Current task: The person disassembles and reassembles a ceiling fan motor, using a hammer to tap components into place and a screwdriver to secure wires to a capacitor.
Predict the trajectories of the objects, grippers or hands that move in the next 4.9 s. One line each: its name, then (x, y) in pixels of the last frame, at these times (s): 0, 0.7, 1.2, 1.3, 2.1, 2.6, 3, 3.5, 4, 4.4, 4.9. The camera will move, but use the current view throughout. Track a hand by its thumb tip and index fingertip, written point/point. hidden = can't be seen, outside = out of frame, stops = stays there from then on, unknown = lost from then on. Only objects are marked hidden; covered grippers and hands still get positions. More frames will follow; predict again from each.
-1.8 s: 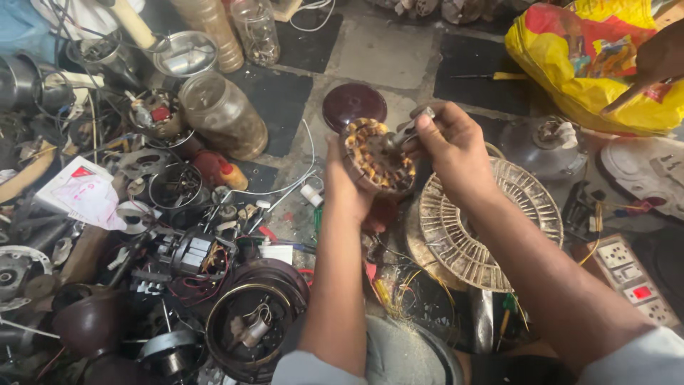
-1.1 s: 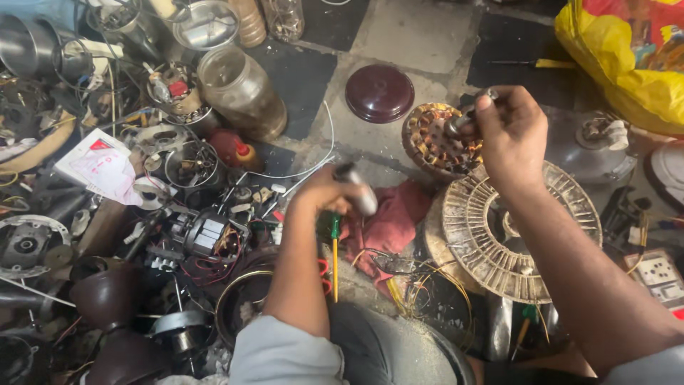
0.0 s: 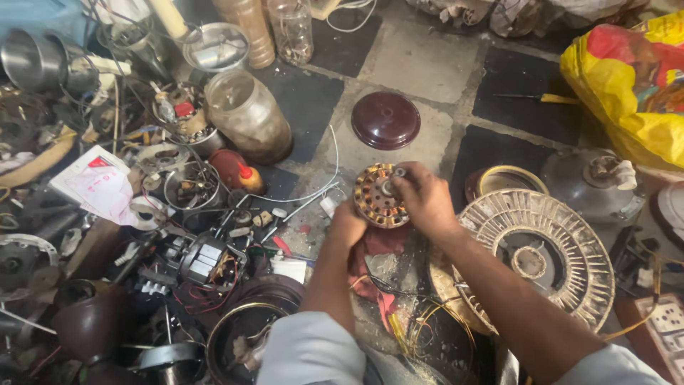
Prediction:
steel motor shaft: (393, 180) (386, 192) (390, 182) (390, 180) (384, 184) (387, 185) (386, 181) (379, 181) (381, 178) stops
metal-handled hammer: hidden hidden hidden hidden hidden hidden hidden hidden hidden (613, 307) (638, 221)
left hand: (368, 211)/(367, 202) (401, 232)/(368, 173) (403, 226)/(371, 166) (402, 226)/(372, 165) (400, 229)/(364, 171) (396, 228)/(368, 166) (401, 223)/(370, 161) (394, 221)/(365, 162) (398, 226)/(367, 164) stops
right hand: (399, 176)/(400, 167) (447, 355)/(444, 342) outside outside/(674, 190) outside/(667, 180) (407, 359)/(399, 342) (527, 375)/(529, 358) (615, 261)/(607, 252) (560, 274)/(549, 266) (602, 264)/(595, 273) (609, 220)/(618, 206)

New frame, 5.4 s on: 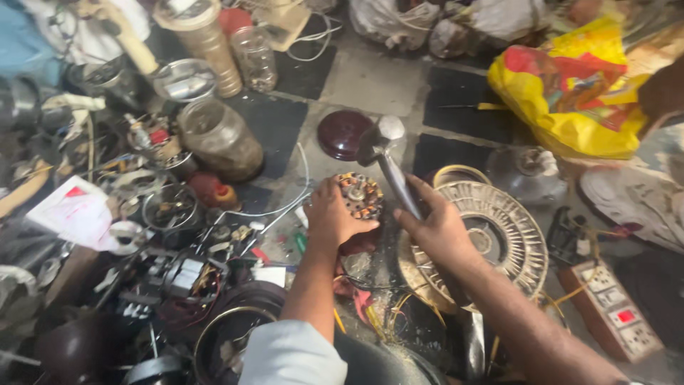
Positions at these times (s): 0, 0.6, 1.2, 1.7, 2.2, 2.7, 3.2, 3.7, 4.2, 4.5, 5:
metal-handled hammer: (404, 192) (550, 180) (561, 167) (412, 152) (398, 169) (414, 195) (446, 160) (505, 174) (509, 187) (473, 253) (430, 331)
left hand: (373, 227)/(336, 176) (374, 228)/(332, 175) (372, 227)/(331, 176) (370, 224)/(327, 173) (374, 228)/(333, 180) (379, 228)/(338, 177) (379, 225)/(336, 177) (378, 225)/(334, 176) (375, 222)/(333, 174) (375, 223)/(331, 172) (361, 203)/(352, 175)
right hand: (399, 217)/(411, 179) (510, 182)/(520, 176) (490, 185)/(494, 160) (412, 187)/(422, 195) (398, 191)/(406, 191) (400, 204)/(410, 205) (406, 216)/(416, 208) (424, 214)/(427, 192) (415, 204)/(424, 199) (416, 194)/(418, 200) (440, 369)/(445, 330)

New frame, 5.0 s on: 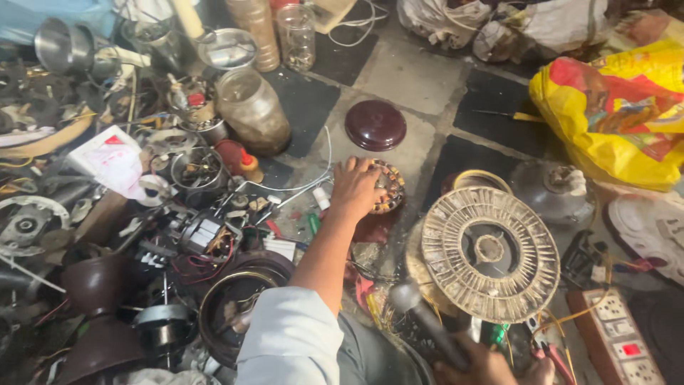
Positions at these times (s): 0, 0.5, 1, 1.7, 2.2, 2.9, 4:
copper-wound fan stator: (383, 186) (393, 183) (393, 183) (378, 186) (387, 163) (477, 206) (507, 238)
steel motor shaft: hidden hidden hidden hidden hidden (437, 194) (385, 203)
metal-handled hammer: (433, 327) (423, 306) (411, 312) (426, 322) stops
small brown washer: hidden hidden (378, 152) (344, 136) (319, 139) hidden hidden
left hand: (384, 191)/(380, 162) (349, 125)/(345, 126) (363, 141)/(376, 134) (323, 132)/(345, 122) (293, 128)/(317, 124) (389, 143)/(390, 153) (365, 145)/(367, 156)
right hand: (438, 365)/(448, 330) (430, 331)/(440, 308) (423, 342)/(428, 310) (372, 213)/(390, 164) (372, 189)/(410, 136) (517, 199)/(485, 180) (563, 234)/(520, 217)

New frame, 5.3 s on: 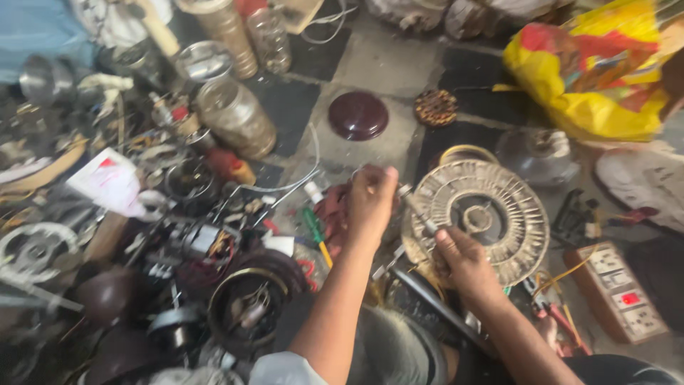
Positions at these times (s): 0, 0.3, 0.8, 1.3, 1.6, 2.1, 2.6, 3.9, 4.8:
steel motor shaft: (421, 213) (413, 228) (463, 221) (476, 208) (495, 235) (437, 120) (419, 116) (568, 186) (552, 226)
smooth maroon motor cover: (358, 115) (358, 115) (358, 115) (358, 115) (368, 118) (374, 116) (377, 113) (482, 230) (469, 255)
left hand: (396, 174)/(389, 179) (372, 190)/(368, 200) (446, 228)/(439, 220) (355, 127)/(353, 132) (376, 122)/(339, 104) (374, 125)/(343, 110) (352, 99)/(355, 100) (414, 199)/(418, 189) (437, 256)/(427, 239)
right hand: (439, 236)/(430, 247) (425, 250)/(419, 240) (466, 206)/(437, 211) (457, 206)/(449, 219) (470, 247)/(467, 249) (422, 129)/(415, 118) (407, 121)/(404, 118) (541, 195)/(555, 199) (520, 242)/(536, 248)

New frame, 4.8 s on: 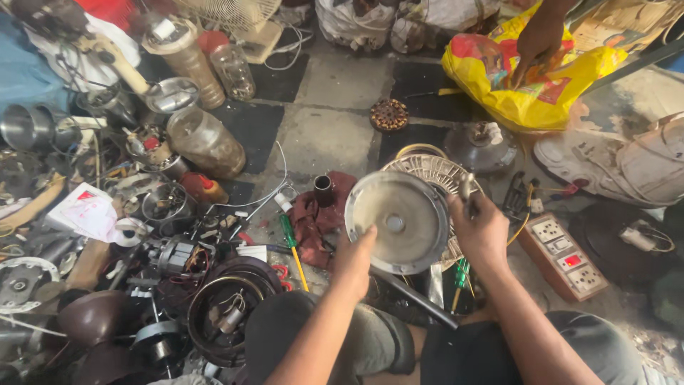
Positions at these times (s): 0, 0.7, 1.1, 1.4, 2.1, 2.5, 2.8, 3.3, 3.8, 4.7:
steel motor shaft: (466, 192) (383, 219) (396, 233) (392, 227) (396, 213) (399, 213) (396, 210) (396, 211) hidden hidden
small brown washer: hidden (394, 213) (406, 227) (401, 221) (409, 213) (410, 202) (412, 200) (411, 204) hidden hidden
smooth maroon motor cover: (397, 222) (376, 197) (391, 208) (385, 201) (392, 201) (388, 195) (389, 191) (391, 198) (383, 221) (378, 223)
gold trim ring: (420, 156) (420, 156) (426, 163) (422, 148) (397, 199) (397, 202) (397, 201) (398, 202) (388, 219) hidden
maroon motor cover with hub: (412, 158) (412, 158) (412, 158) (412, 158) (412, 158) (412, 158) (414, 162) (425, 114) (391, 191) (393, 202)
left hand: (372, 228)/(369, 217) (349, 208)/(354, 208) (360, 219)/(366, 220) (357, 215)/(366, 213) (349, 206)/(362, 210) (354, 204)/(369, 205) (354, 205)/(372, 205) (355, 202)/(365, 206) (354, 196)/(361, 197) (356, 193)/(360, 190)
right hand: (442, 209)/(459, 214) (463, 131)/(463, 120) (428, 162)/(429, 148) (427, 131)/(430, 125) (416, 177)/(418, 163) (427, 147)/(432, 132) (424, 160)/(427, 145) (452, 104)/(461, 99) (401, 231)/(402, 221) (425, 184)/(432, 175)

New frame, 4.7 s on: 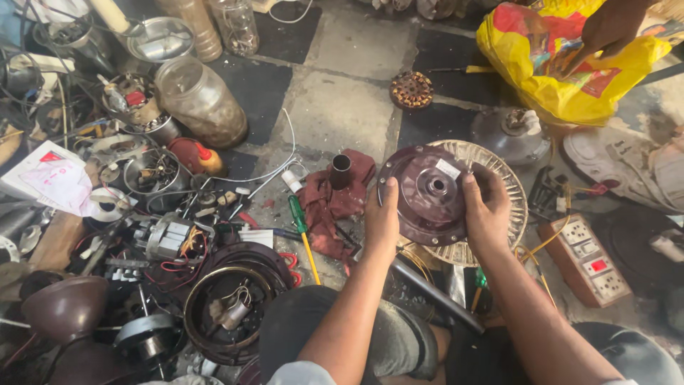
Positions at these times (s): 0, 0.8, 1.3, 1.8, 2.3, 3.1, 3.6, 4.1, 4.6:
smooth maroon motor cover: (422, 219) (434, 202) (440, 197) (438, 185) stops
maroon motor cover with hub: (430, 195) (439, 180) (449, 177) (450, 175) (453, 173) (480, 164) stops
dark red rag: (332, 201) (332, 201) (332, 201) (332, 201) (340, 191) (357, 194) stops
left hand: (391, 180)/(389, 176) (407, 177)/(384, 160) (430, 196)/(401, 165) (404, 179)/(394, 161) (331, 189)/(322, 181) (329, 174)/(326, 172) (291, 191)/(290, 193) (307, 192)/(307, 194) (309, 197)/(313, 196)
right hand: (469, 178)/(473, 168) (487, 167)/(478, 164) (497, 172)/(494, 168) (443, 220)/(480, 165) (445, 218)/(479, 168) (488, 181)/(498, 175) (488, 182)/(499, 176) (489, 185)/(500, 179) (494, 183)/(503, 175)

